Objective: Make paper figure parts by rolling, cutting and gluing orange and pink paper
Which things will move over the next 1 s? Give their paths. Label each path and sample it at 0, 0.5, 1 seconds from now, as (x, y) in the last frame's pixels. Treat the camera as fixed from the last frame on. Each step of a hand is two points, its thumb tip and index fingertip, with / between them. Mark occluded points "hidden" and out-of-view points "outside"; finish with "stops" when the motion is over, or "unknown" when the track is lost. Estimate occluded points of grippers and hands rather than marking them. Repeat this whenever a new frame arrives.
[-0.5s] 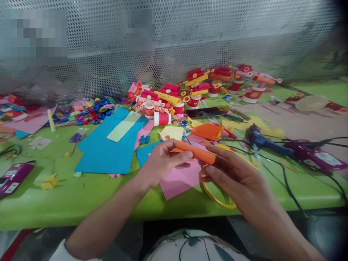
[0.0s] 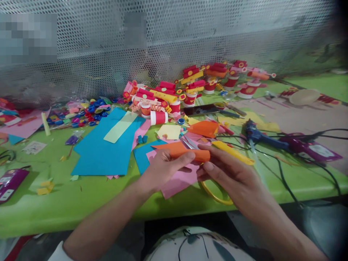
orange paper tube: (189, 154) (182, 146) (173, 137)
left hand: (196, 153)/(202, 152) (186, 148)/(192, 145) (180, 140)/(183, 135)
right hand: (204, 161)/(198, 146) (250, 144)/(246, 136) (262, 136)/(259, 131)

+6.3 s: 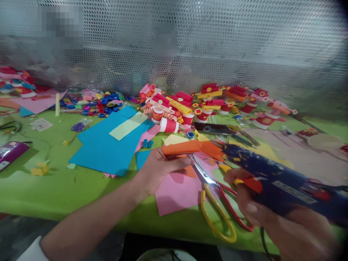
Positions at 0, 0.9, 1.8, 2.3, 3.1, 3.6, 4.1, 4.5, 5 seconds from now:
orange paper tube: (181, 149) (197, 165) (203, 166) (193, 153) (189, 150) (188, 152) (188, 147) (195, 155) (192, 151)
blue hot glue gun: (280, 185) (266, 164) (269, 163) (281, 163) (283, 171) (262, 165) (266, 168) (280, 172) (280, 172)
left hand: (193, 158)/(192, 151) (209, 173)/(209, 171) (208, 175)/(216, 174) (195, 160)/(205, 161) (199, 167)/(197, 153) (198, 172)/(195, 161) (192, 156)/(198, 155) (200, 165)/(204, 166) (192, 155)/(184, 140)
right hand: (240, 195)/(243, 195) (212, 171)/(221, 166) (214, 173)/(221, 164) (225, 171)/(230, 162) (287, 182)/(284, 169) (278, 178)/(266, 164) (264, 167)/(258, 152) (205, 156)/(201, 150) (200, 154)/(196, 144)

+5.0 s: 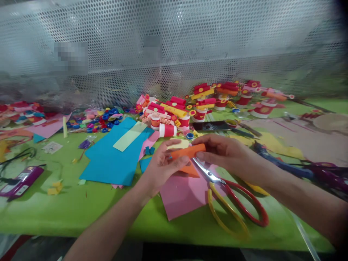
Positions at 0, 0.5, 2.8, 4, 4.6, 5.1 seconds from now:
orange paper tube: (188, 152) (182, 153) (185, 166) (188, 170) (189, 170) (185, 161)
scissors with red and yellow handles: (222, 188) (222, 188) (243, 204) (237, 204) (236, 204) (245, 191)
left hand: (187, 156)/(180, 143) (175, 148)/(179, 150) (190, 161)/(192, 162) (194, 166)/(197, 166) (194, 167)/(198, 166) (193, 170)/(191, 152)
right hand: (195, 154)/(192, 145) (196, 161)/(190, 144) (239, 232)/(228, 184) (224, 216)/(222, 189) (225, 214)/(220, 189) (245, 199)/(244, 183)

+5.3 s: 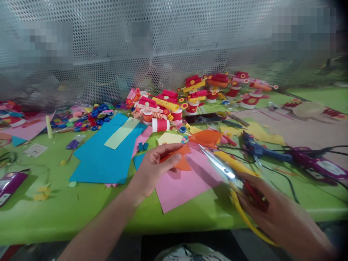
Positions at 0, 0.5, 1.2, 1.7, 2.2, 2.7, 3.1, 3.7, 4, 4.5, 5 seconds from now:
orange paper tube: (176, 153) (185, 161) (186, 162) (187, 161) (187, 162) (182, 156) (177, 155) (180, 158) (181, 158) (181, 160) (171, 151)
scissors with red and yellow handles: (237, 183) (232, 192) (237, 191) (238, 195) (238, 195) (232, 182) (234, 194) (230, 193) (230, 194) (232, 195) (233, 185)
left hand: (182, 155)/(183, 144) (187, 159)/(189, 152) (186, 159)/(191, 152) (184, 158)/(189, 152) (185, 159)/(190, 153) (187, 159)/(186, 147) (185, 156)/(182, 150) (189, 162)/(186, 155) (189, 162)/(185, 155) (189, 161)/(186, 155) (169, 145)/(171, 141)
right hand: (235, 192)/(234, 176) (225, 206)/(222, 177) (231, 206)/(227, 176) (232, 205)/(228, 179) (229, 206)/(226, 180) (231, 191)/(229, 174) (231, 210)/(226, 179) (226, 207)/(221, 178) (226, 210)/(222, 178) (225, 205)/(222, 178) (237, 196)/(233, 181)

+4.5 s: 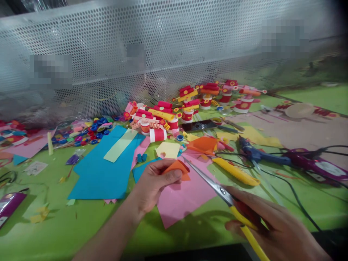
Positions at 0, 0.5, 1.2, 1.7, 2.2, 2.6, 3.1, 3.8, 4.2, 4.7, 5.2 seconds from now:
orange paper tube: (176, 170) (167, 161) (173, 161) (179, 165) (193, 178) (199, 187) (193, 173) (176, 156) (174, 162) (176, 160) (174, 159)
scissors with red and yellow handles: (232, 203) (234, 191) (228, 183) (231, 184) stops
left hand: (184, 169)/(181, 164) (165, 155)/(167, 150) (179, 166)/(173, 149) (184, 171)/(178, 153) (194, 187)/(193, 165) (202, 197)/(203, 172) (190, 175)/(186, 163) (176, 159)/(173, 156) (182, 168)/(181, 157) (180, 170)/(172, 146) (176, 164)/(169, 145)
right hand: (226, 214)/(220, 185) (238, 203)/(234, 187) (230, 186)/(226, 173) (254, 186)/(239, 169) unknown

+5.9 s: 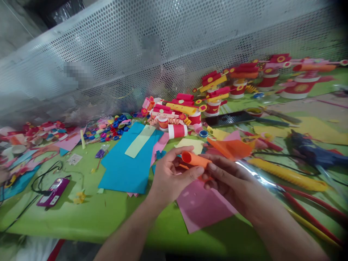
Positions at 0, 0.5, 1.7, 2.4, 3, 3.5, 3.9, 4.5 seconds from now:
orange paper tube: (196, 160) (192, 160) (194, 154) (164, 155) (163, 167) (161, 159) (164, 164) hidden
flat pointed orange paper scrap: (204, 178) (204, 178) (204, 178) (195, 173) (204, 165) (205, 161) (203, 163) (192, 161)
left hand: (205, 169)/(194, 149) (204, 167)/(194, 151) (193, 160)/(189, 150) (163, 156)/(164, 148) (162, 167)/(163, 159) (162, 162)/(162, 155) (166, 166)/(167, 158) (194, 171)/(195, 180)
right hand: (209, 165)/(206, 158) (207, 165)/(200, 160) (214, 164)/(220, 145) (214, 186)/(208, 169) (222, 169)/(228, 171) (226, 170)/(233, 171) (225, 176)/(227, 173) (215, 190)/(208, 186)

